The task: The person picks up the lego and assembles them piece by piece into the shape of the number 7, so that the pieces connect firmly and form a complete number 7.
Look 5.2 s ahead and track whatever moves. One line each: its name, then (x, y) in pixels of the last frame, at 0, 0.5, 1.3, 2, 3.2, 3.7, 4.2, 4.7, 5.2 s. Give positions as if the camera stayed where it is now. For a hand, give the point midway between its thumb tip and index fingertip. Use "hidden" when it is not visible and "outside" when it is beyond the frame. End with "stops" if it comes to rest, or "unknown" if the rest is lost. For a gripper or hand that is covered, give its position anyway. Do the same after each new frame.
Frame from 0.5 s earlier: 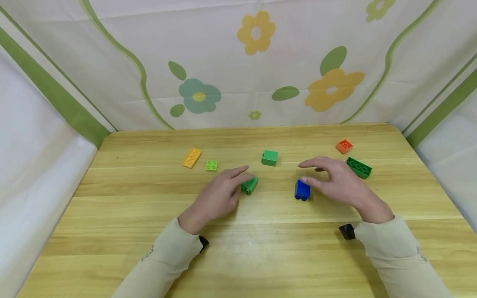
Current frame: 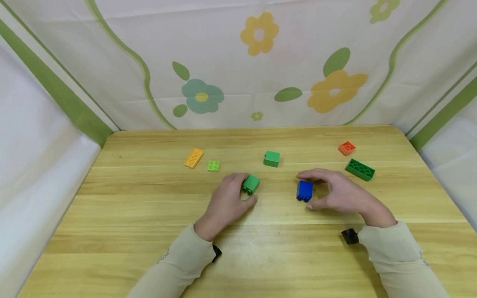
blue square brick: (304, 190) (304, 190) (304, 191) (299, 187) (277, 168) (261, 173) (256, 172) stops
right hand: (302, 193) (303, 193) (304, 192) (301, 189) (280, 171) (264, 177) (258, 173) stops

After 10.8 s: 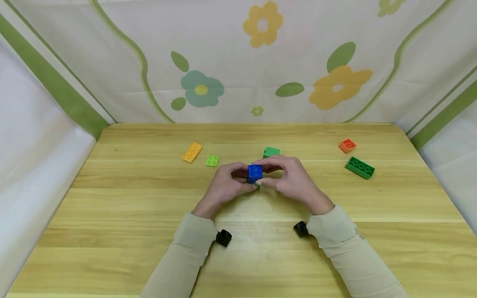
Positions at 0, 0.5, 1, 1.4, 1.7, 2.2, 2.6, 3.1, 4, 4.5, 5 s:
green square brick: (271, 152) (271, 152) (271, 152) (271, 152) (271, 152) (272, 155) (272, 155) (271, 153) (266, 153) (260, 159) (257, 164)
right hand: (255, 175) (255, 175) (256, 175) (260, 173) (276, 154) (272, 153) (273, 156) (273, 154) (267, 153) (261, 160) (257, 166)

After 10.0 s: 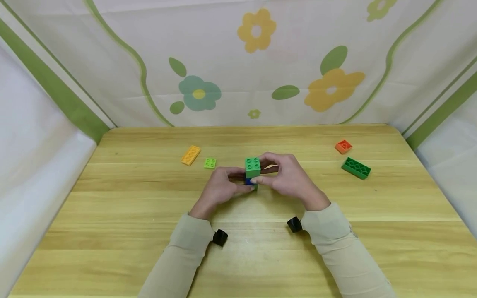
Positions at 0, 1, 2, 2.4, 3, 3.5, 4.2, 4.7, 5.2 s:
left hand: (252, 181) (232, 171) (185, 157) (187, 156) (186, 157) (187, 159) (190, 159) (191, 153) (195, 158)

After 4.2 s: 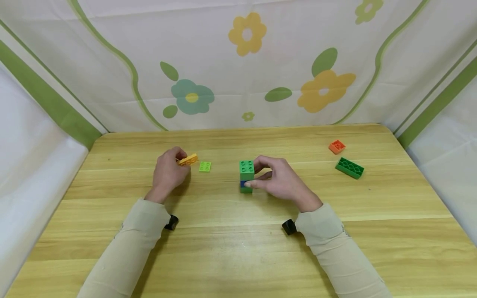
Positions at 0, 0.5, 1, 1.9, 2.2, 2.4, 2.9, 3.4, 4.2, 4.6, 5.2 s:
yellow flat rectangular plate: (188, 160) (191, 160) (193, 161) (206, 142) (220, 147) (224, 148) (235, 155) (239, 163) stops
left hand: (184, 163) (185, 157) (189, 161) (203, 142) (218, 147) (224, 148) (235, 157) (241, 166) stops

